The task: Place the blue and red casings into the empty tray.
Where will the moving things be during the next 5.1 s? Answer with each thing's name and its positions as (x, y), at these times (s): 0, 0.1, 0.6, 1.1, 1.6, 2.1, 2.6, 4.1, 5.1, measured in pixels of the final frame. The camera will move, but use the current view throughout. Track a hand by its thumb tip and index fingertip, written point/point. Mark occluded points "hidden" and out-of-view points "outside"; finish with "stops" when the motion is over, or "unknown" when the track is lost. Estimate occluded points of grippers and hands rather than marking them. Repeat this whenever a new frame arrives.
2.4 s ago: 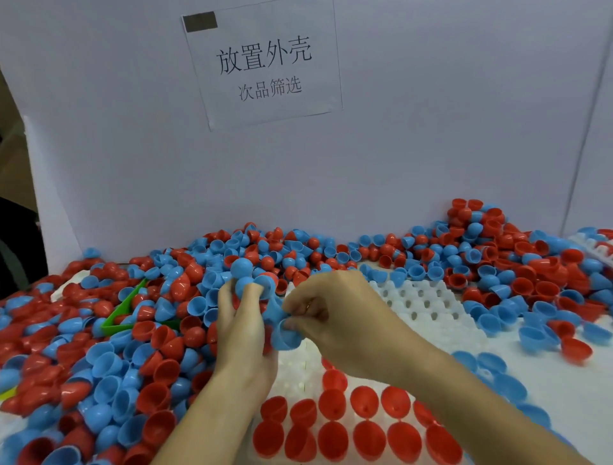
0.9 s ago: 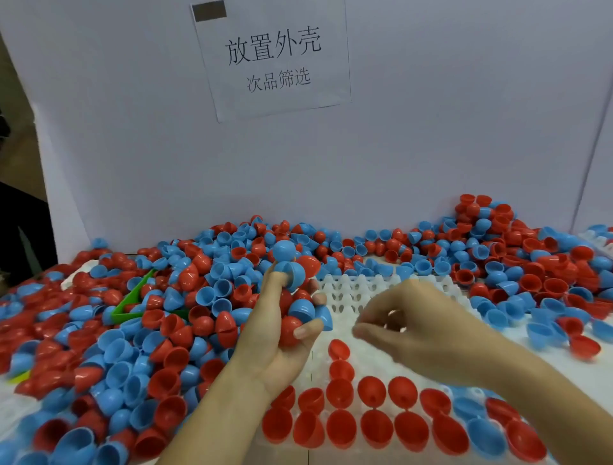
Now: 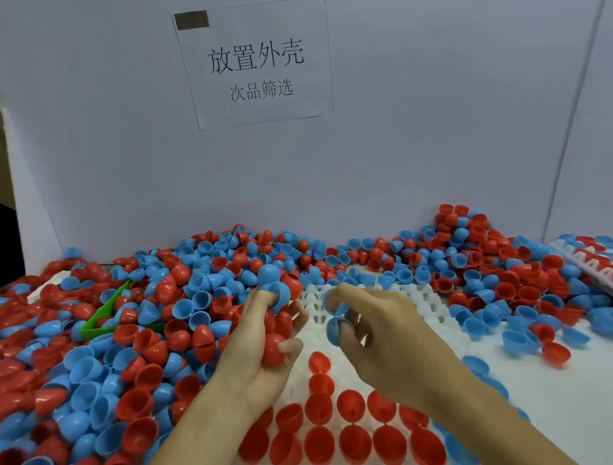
handful of red and blue casings: (278, 316) (273, 317) (274, 317) (275, 316) (196, 282) (201, 294) (210, 296) (267, 297) (217, 295)
red hinged casing: (321, 374) (321, 374) (321, 374) (321, 374) (321, 374) (318, 374) (370, 343) (371, 379) (371, 379)
blue hinged casing: (336, 317) (347, 311) (409, 339) (399, 379) stops
blue hinged casing: hidden hidden hidden hidden hidden hidden hidden (315, 266) (288, 310)
blue hinged casing: (273, 285) (270, 285) (271, 286) (275, 283) (199, 261) (209, 283) (218, 279) (291, 294) (247, 270)
left hand: (288, 292)/(296, 286) (285, 292)/(288, 285) (286, 294)/(288, 285) (286, 294)/(288, 280) (211, 274)/(202, 252) (215, 298)/(202, 267) (230, 296)/(223, 273) (286, 298)/(293, 276) (238, 279)/(241, 275)
right hand: (341, 317)/(324, 306) (350, 313)/(338, 306) (392, 332)/(404, 336) (387, 377)/(388, 364) (328, 352)/(322, 350) (319, 368)/(324, 370) (365, 336)/(360, 343) (309, 262)/(304, 260) (305, 318)/(302, 321)

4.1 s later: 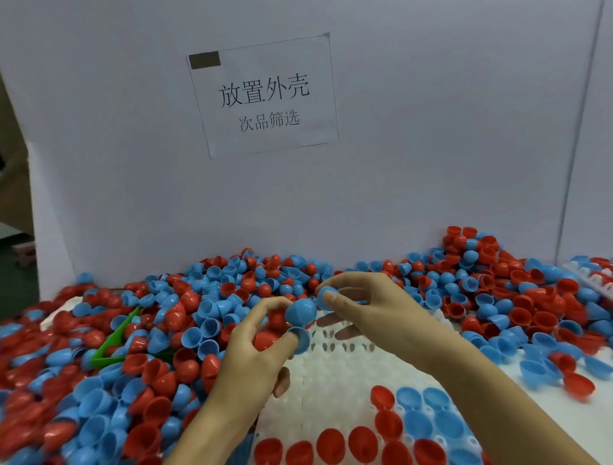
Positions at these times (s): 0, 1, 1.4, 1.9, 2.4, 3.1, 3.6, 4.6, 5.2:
handful of red and blue casings: (276, 328) (226, 325) (209, 323) (208, 323) (207, 323) (224, 325) (231, 331) stops
blue hinged casing: (324, 298) (299, 344) (329, 348) (352, 388) (353, 390) (357, 415) stops
blue hinged casing: (300, 324) (256, 300) (242, 299) (244, 303) (244, 303) (261, 305) (270, 312) (324, 322) (327, 394)
left hand: (295, 328)/(301, 307) (247, 308)/(250, 305) (231, 303)/(233, 303) (231, 305)/(231, 300) (232, 304)/(231, 299) (247, 306)/(246, 306) (252, 314)/(250, 314) (260, 299)/(260, 309) (259, 307)/(256, 316)
right hand: (317, 292)/(312, 290) (315, 350)/(311, 354) (334, 355)/(340, 355) (357, 385)/(350, 395) (347, 387)/(344, 374) (350, 413)/(351, 398) (283, 330)/(281, 330) (325, 319)/(319, 330) (326, 372)/(315, 388)

